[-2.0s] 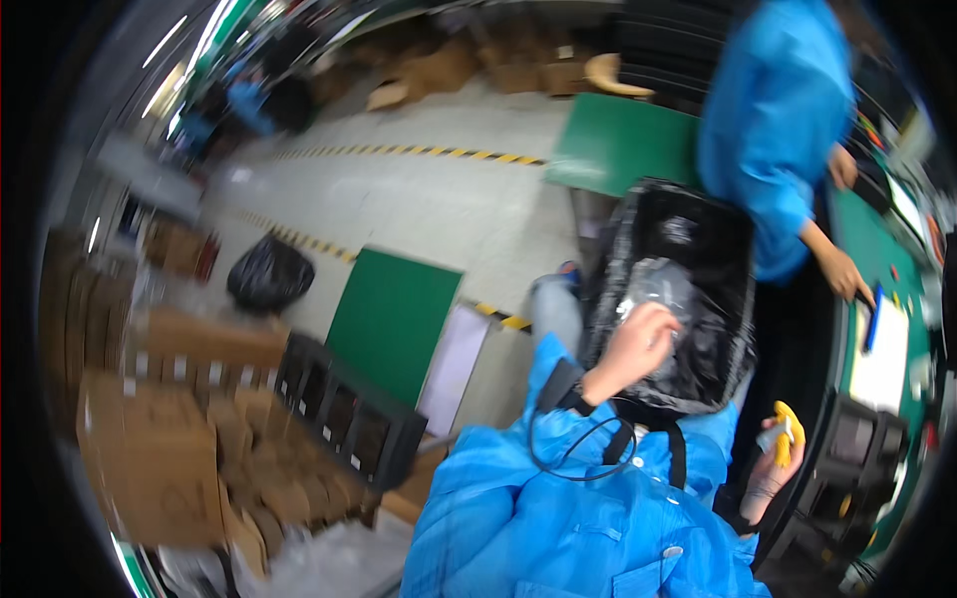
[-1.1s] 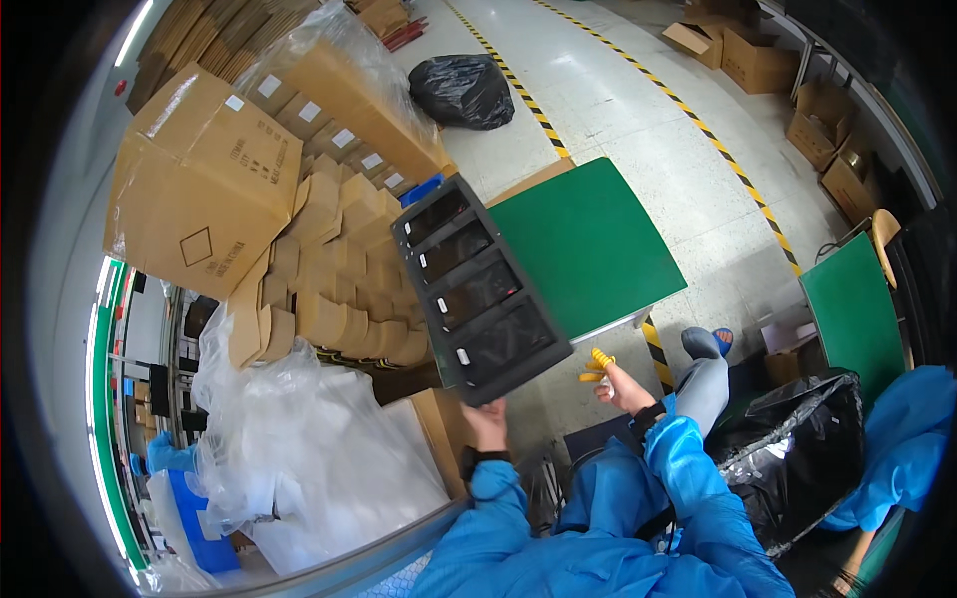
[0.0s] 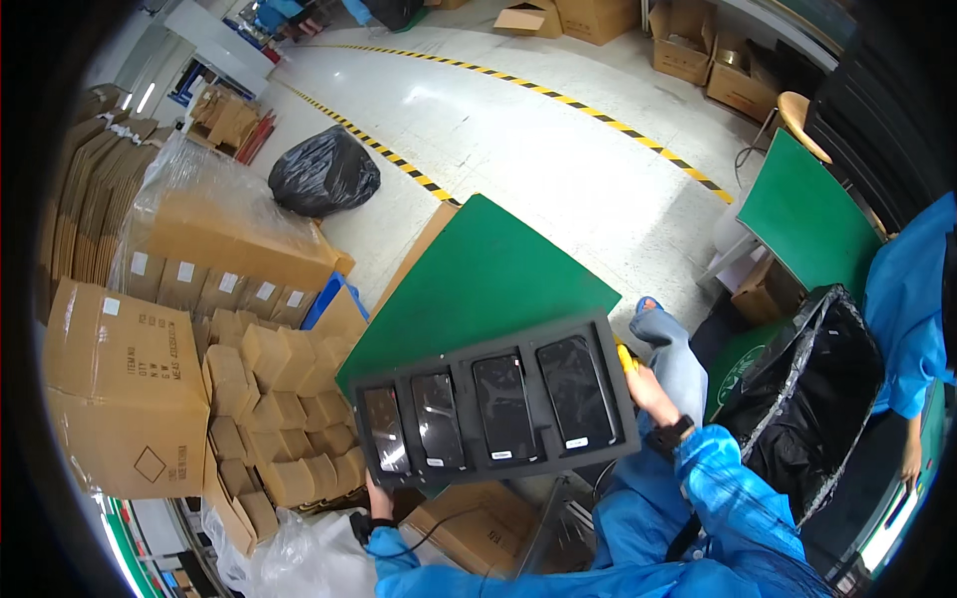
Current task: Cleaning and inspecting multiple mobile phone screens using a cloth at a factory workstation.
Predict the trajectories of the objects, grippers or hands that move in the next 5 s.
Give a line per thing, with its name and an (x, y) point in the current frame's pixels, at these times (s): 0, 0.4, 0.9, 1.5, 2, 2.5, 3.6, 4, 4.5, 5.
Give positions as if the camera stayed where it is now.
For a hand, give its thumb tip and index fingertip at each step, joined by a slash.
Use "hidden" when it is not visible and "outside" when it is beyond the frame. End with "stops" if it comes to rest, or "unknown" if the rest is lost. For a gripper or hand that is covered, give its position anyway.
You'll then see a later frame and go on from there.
black four-slot foam tray: (490, 407) (503, 411) (534, 405) (784, 468) (809, 472) (790, 460) stops
black smartphone: (384, 429) (400, 457) (426, 475) (763, 431) (807, 425) (785, 437) (804, 411) stops
black smartphone: (437, 420) (452, 438) (497, 457) (819, 477) (819, 476) (855, 475) (852, 467) (852, 467) (852, 467) (844, 454)
black smartphone: (502, 407) (509, 412) (545, 421) (836, 505) (867, 517) (873, 493) stops
black smartphone: (576, 392) (577, 383) (629, 402) (845, 528) (839, 526) (854, 511) stops
bunch of clear protective films: hidden hidden hidden hidden hidden hidden hidden hidden (760, 427) (799, 401)
left hand: (366, 465)/(377, 466) (377, 468)/(400, 461) (366, 448)/(381, 427) (676, 381)/(690, 390) (786, 452)/(787, 418) (819, 460)/(831, 412) (794, 409)/(796, 369) (746, 470)/(762, 449) (742, 483)/(756, 466) (798, 496)/(808, 479)
right hand: (621, 359)/(619, 370) (621, 341)/(614, 349) (694, 362)/(676, 381) (841, 536)/(835, 520) (840, 542)/(854, 535) (837, 502)/(868, 499) (828, 451)/(857, 440) (813, 377)/(822, 372) (790, 491)/(794, 477) (849, 415)/(854, 413)

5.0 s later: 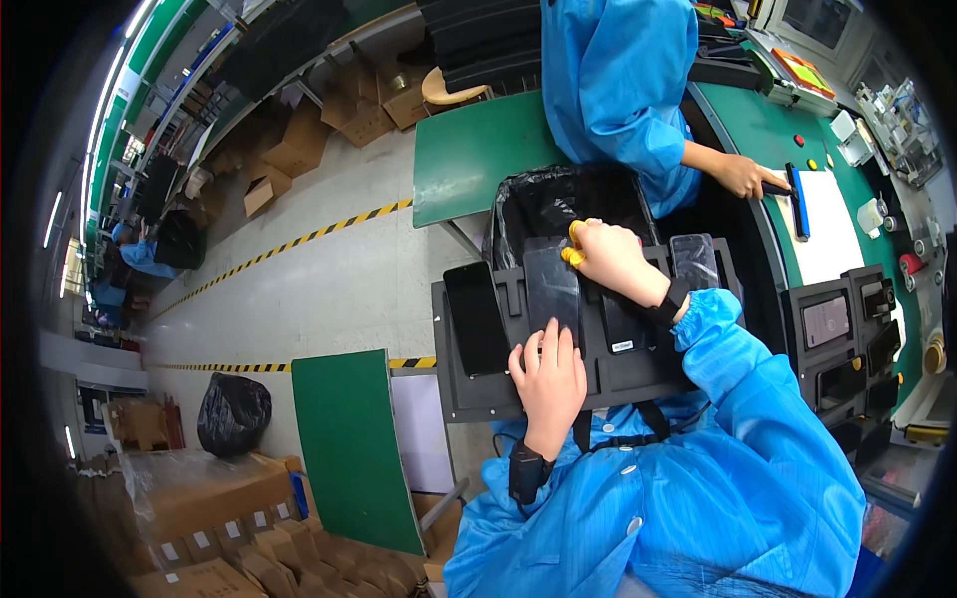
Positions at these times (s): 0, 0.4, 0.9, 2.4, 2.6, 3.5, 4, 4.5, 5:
black smartphone: (624, 306) (624, 306) (632, 287) (623, 295) stops
small white cloth: hidden hidden hidden hidden (782, 370) (701, 277) (702, 255) (702, 219) (717, 229)
bunch of clear protective films: (550, 284) (549, 330) (608, 284) (642, 369) (642, 403) (573, 250) stops
left hand: (574, 354)/(566, 337) (575, 374)/(557, 357) (636, 354)/(634, 328) (692, 367)/(674, 328) (678, 359)/(687, 349) (671, 392)/(682, 378) stops
right hand: (571, 254)/(580, 245) (570, 350)/(565, 338) (637, 246)/(644, 237) (725, 380)/(722, 368) (753, 383)/(752, 350) (714, 291)/(707, 278) (709, 265)/(705, 250) (707, 237)/(704, 223) (725, 241)/(722, 227)

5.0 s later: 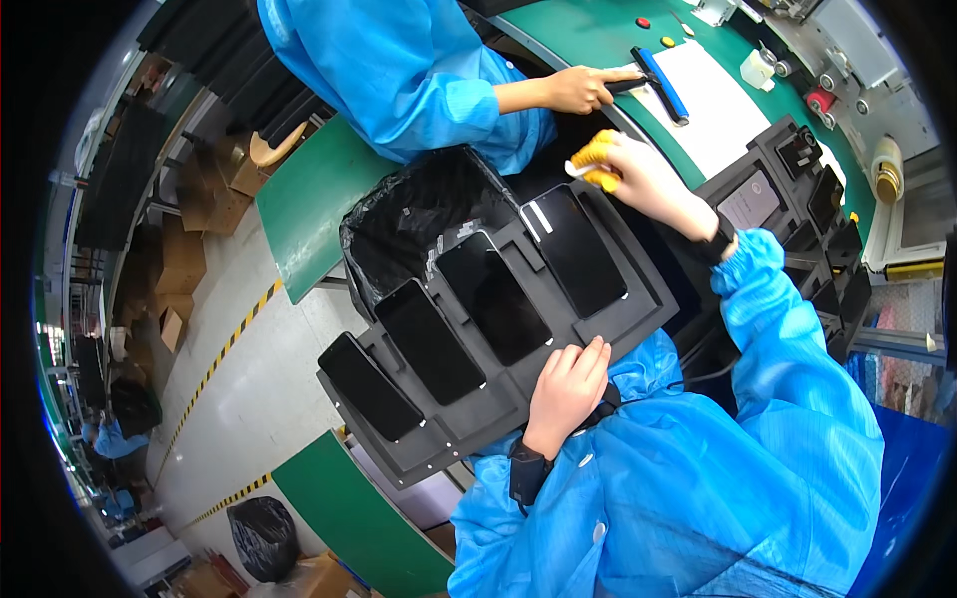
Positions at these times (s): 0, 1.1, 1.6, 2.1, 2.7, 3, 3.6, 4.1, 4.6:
small white cloth: (574, 167) (467, 285) (439, 252) (405, 265) (419, 314) (456, 383) (367, 273) (326, 309) (398, 394)
left hand: (601, 369)/(606, 348) (576, 390)/(573, 374) (575, 391)/(572, 376) (546, 415)/(548, 395) (551, 415)/(553, 395) (552, 416)/(552, 394) (551, 418)/(548, 397) (525, 425)/(511, 412) (525, 422)/(513, 409)
right hand: (590, 176)/(580, 163) (493, 279)/(473, 275) (463, 259)/(444, 251) (443, 278)/(422, 275) (451, 307)/(429, 305) (472, 372)/(463, 368) (392, 275)/(372, 271) (363, 318)/(340, 319) (409, 379)/(394, 379)

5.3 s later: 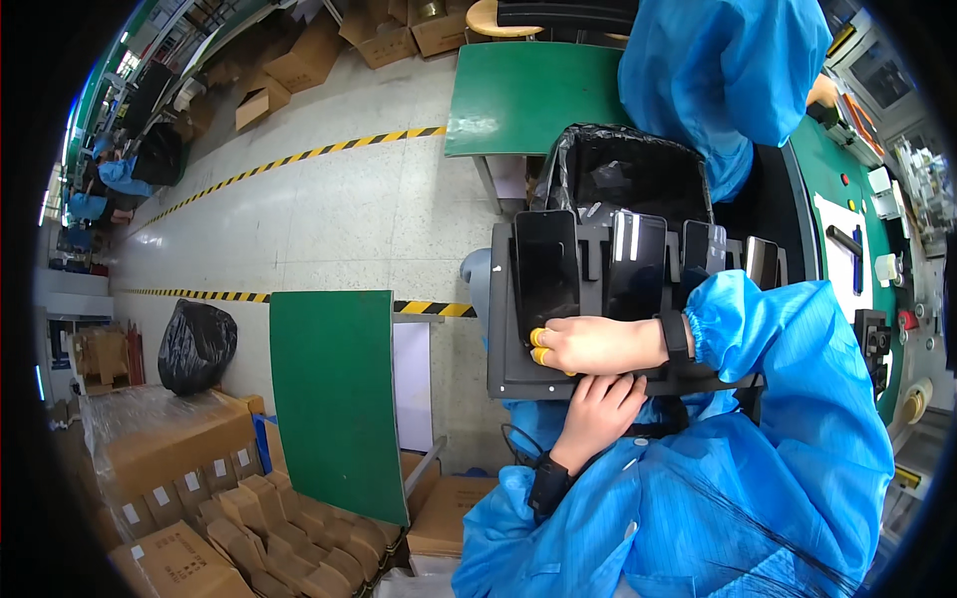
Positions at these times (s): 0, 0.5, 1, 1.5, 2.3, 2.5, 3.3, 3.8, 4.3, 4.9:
black four-slot foam tray: (658, 306) (658, 306) (654, 308) (684, 310) (807, 416) (815, 413) (822, 393) stops
black four-slot foam tray with label: hidden hidden hidden hidden (716, 343) (716, 343) (719, 326) (693, 313) (649, 311) (644, 314)
black smartphone: (547, 275) (547, 275) (535, 264) (585, 260) (839, 339) (839, 340) (852, 344) stops
black smartphone: (636, 269) (636, 269) (619, 274) (657, 277) (827, 394) (832, 396) (846, 396) stops
black smartphone: (703, 262) (703, 262) (697, 283) (733, 300) (829, 446) (836, 446) hidden hidden (833, 444) (833, 444)
black smartphone: (760, 265) (760, 265) (756, 292) (784, 315) (823, 494) (834, 492) hidden hidden hidden (832, 488)
black smartphone: hidden hidden hidden hidden hidden hidden hidden (551, 302) (525, 311) (527, 311)
black smartphone: hidden hidden hidden hidden hidden hidden hidden (645, 308) (609, 315) (618, 313)
smartphone with white setup screen: hidden hidden hidden hidden hidden hidden (748, 336) (720, 303) (688, 304) (694, 305)
black smartphone: hidden hidden hidden hidden (755, 353) (755, 353) (760, 324) (757, 319) (747, 319) (747, 308)
small white cloth: (555, 327) (550, 344) (774, 319) (785, 341) (770, 523) (783, 522) (892, 262) (905, 255) hidden hidden
left hand: (641, 399)/(643, 381) (635, 398)/(637, 379) (483, 351)/(462, 314) (491, 339)/(487, 293) (817, 312)/(831, 299) (825, 312)/(832, 306) (734, 292)/(735, 287) (712, 329)/(716, 320) (684, 338)/(669, 296) (687, 321)/(677, 296)
right hand: (559, 349)/(547, 340) (572, 338)/(559, 329) (781, 315)/(775, 298) (788, 350)/(780, 336) (772, 525)/(775, 520) (787, 525)/(793, 523) (893, 261)/(895, 259) (906, 254)/(908, 253) (774, 360)/(768, 362) (716, 333)/(749, 301)

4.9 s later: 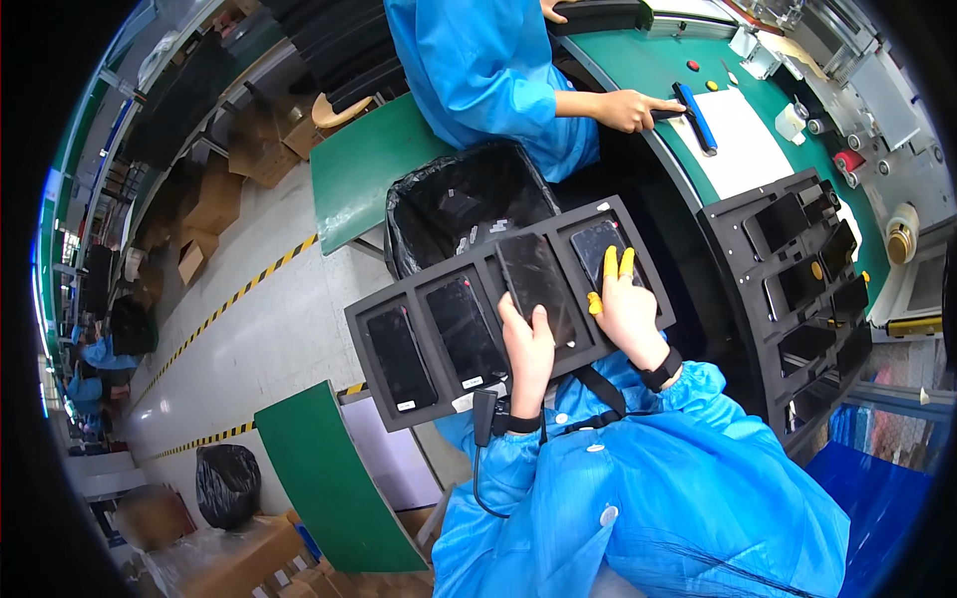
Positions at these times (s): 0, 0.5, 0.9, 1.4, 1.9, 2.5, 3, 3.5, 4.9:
black smartphone: (399, 359) (399, 359) (399, 359) (399, 359) (394, 347) (383, 316) stops
black smartphone: (464, 332) (458, 321) (461, 322) (445, 292) (449, 296) (449, 296) (449, 296) (450, 294) (450, 304)
smartphone with white setup screen: (535, 289) (525, 265) stops
black smartphone: (604, 260) (595, 263) (592, 264) (591, 265) (581, 231) (556, 226) stops
bunch of clear protective films: hidden hidden hidden hidden hidden hidden (408, 375) (457, 293) (531, 259)
left hand: (538, 306)/(518, 288) (488, 330)/(434, 312) (489, 330)/(433, 306) (466, 292)/(414, 276) (423, 360)/(378, 343) (417, 336)/(387, 319) (436, 383)/(405, 384) (500, 342)/(489, 317) (555, 328)/(552, 299)
right hand: (596, 297)/(614, 250) (590, 289)/(621, 234) (586, 287)/(611, 229) (586, 280)/(614, 239) (563, 256)/(583, 222) (453, 269)/(450, 249) (418, 396)/(413, 382) (467, 247)/(469, 239) (552, 221)/(557, 213)

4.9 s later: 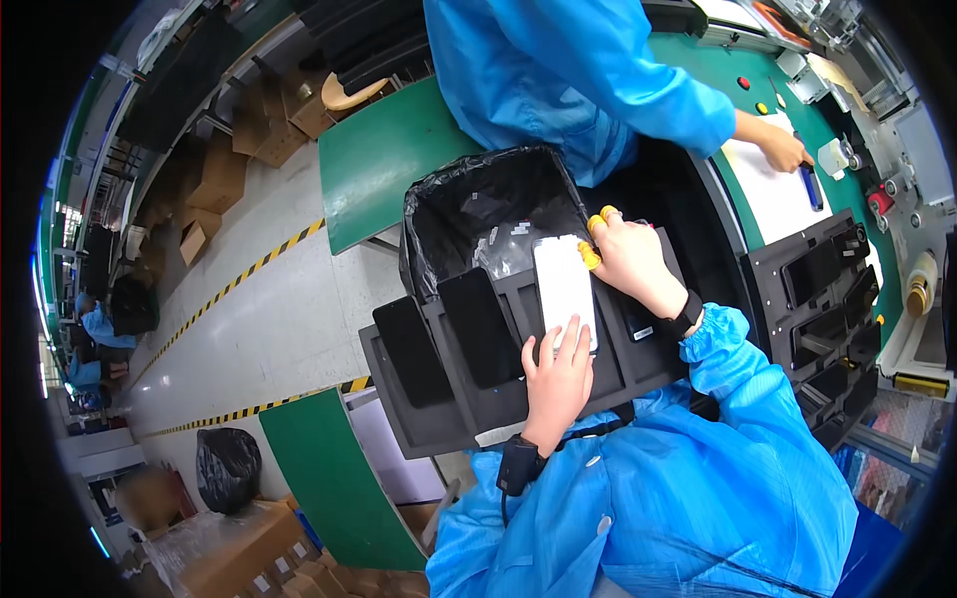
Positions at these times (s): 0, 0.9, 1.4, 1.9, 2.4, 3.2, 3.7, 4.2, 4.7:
black smartphone: (636, 299) (640, 273) (633, 279) stops
small white cloth: hidden hidden hidden (670, 273) (630, 299) (647, 302) (649, 310) (609, 268) (619, 225)
bunch of clear protective films: (562, 277) (625, 262) (632, 350) (493, 200) (510, 247) stops
left hand: (586, 362)/(588, 332) (655, 358)/(662, 333) (636, 353)/(601, 326) (495, 225)/(482, 205) (608, 398)/(608, 389) (608, 397)/(607, 391) unknown
right hand: (594, 247)/(600, 239) (650, 231)/(654, 222) (677, 386)/(664, 369) (682, 275)/(665, 258) (650, 301)/(635, 291) (667, 303)/(653, 290) (668, 306)/(654, 293) (630, 263)/(619, 251) (634, 235)/(626, 221)

